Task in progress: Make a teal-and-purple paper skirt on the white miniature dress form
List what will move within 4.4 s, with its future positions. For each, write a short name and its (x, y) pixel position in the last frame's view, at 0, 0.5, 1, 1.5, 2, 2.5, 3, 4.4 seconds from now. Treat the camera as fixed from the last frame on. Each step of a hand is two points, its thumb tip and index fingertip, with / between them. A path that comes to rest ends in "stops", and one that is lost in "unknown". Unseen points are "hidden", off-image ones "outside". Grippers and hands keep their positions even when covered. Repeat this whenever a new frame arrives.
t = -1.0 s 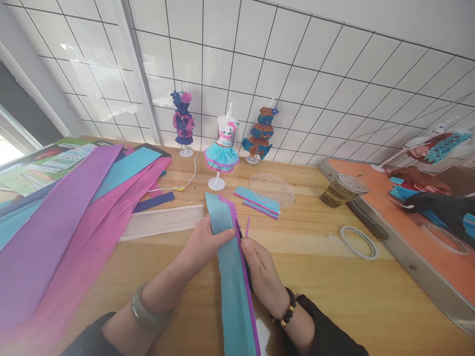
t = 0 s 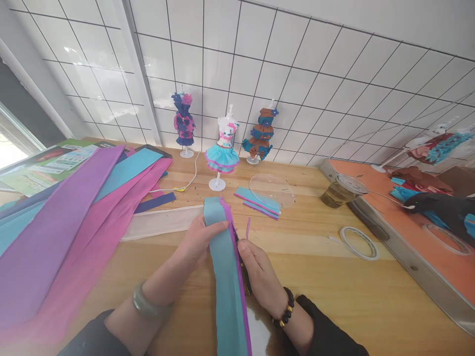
teal paper strip with purple edge: (228, 275) (231, 269) (233, 270) (233, 270) (231, 266) stops
left hand: (231, 222)/(230, 219) (238, 229)/(237, 224) (240, 232)/(238, 228) (239, 231)/(236, 227) (239, 232)/(237, 225) (233, 224)/(230, 216) (231, 221)/(227, 214) (237, 229)/(234, 220)
right hand: (241, 242)/(245, 263) (243, 238)/(240, 257) (245, 239)/(239, 257) (244, 238)/(239, 255) (243, 239)/(245, 259) stops

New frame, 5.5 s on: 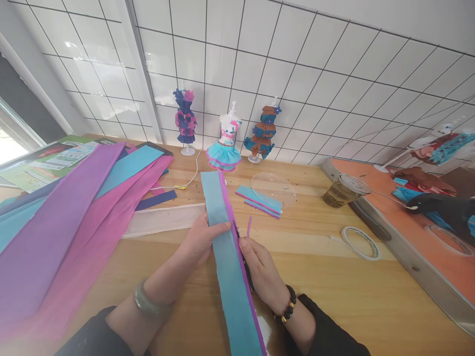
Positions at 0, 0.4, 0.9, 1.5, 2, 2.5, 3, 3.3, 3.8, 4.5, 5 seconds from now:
left hand: (235, 223)/(230, 220) (232, 218)/(229, 219) (232, 219)/(228, 219) (231, 221)/(229, 219) (237, 226)/(235, 219) (238, 228)/(237, 219) (241, 230)/(240, 222) (242, 231)/(240, 224) (240, 231)/(238, 224) (240, 229)/(238, 223) (237, 224)/(234, 218)
right hand: (241, 239)/(246, 259) (241, 240)/(243, 261) (240, 242)/(244, 263) (240, 237)/(235, 256) (242, 236)/(243, 256) (243, 235)/(246, 256) (243, 234)/(244, 255) (245, 234)/(243, 255) (244, 234)/(247, 256) (243, 236)/(242, 254) (241, 238)/(242, 258)

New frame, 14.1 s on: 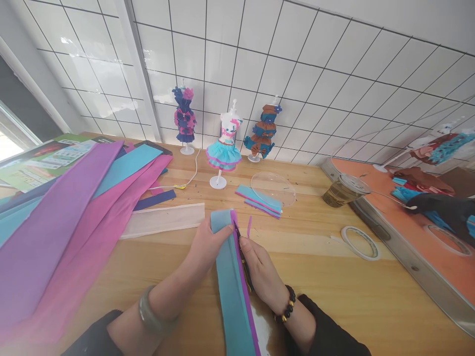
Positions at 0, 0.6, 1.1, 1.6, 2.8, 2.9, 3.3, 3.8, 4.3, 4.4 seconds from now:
right hand: (241, 238)/(241, 257) (243, 237)/(244, 256) (242, 236)/(242, 256) (243, 236)/(239, 255) (242, 237)/(239, 255) (242, 237)/(237, 255) (242, 237)/(240, 254) (242, 237)/(237, 255) (243, 235)/(227, 239) (243, 235)/(227, 239)

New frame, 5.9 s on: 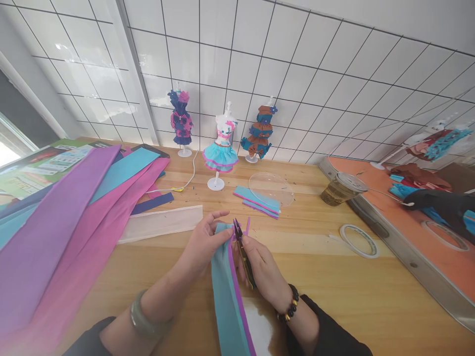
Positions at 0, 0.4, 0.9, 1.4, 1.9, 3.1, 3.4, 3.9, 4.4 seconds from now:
teal paper strip with purple edge: (226, 289) (206, 293) (201, 293) (200, 294) (199, 294) (201, 293) (202, 294) (201, 293) (199, 288)
black and gold thread snips: (244, 254) (254, 255) (252, 262) (251, 262) (252, 264) (251, 265) (251, 264) (251, 263) (261, 242)
left hand: (236, 228)/(229, 214) (232, 238)/(231, 216) (228, 240)/(229, 214) (228, 240)/(228, 213) (230, 243)/(231, 214) (231, 242)/(228, 210) (231, 242)/(228, 211) (232, 242)/(228, 213) (226, 228)/(221, 207)
right hand: (245, 236)/(237, 257) (249, 235)/(244, 258) (246, 245)/(245, 268) (245, 245)/(244, 268) (244, 247)/(244, 268) (244, 248)/(247, 270) (244, 248)/(249, 271) (245, 247)/(248, 272) (262, 227)/(250, 240)

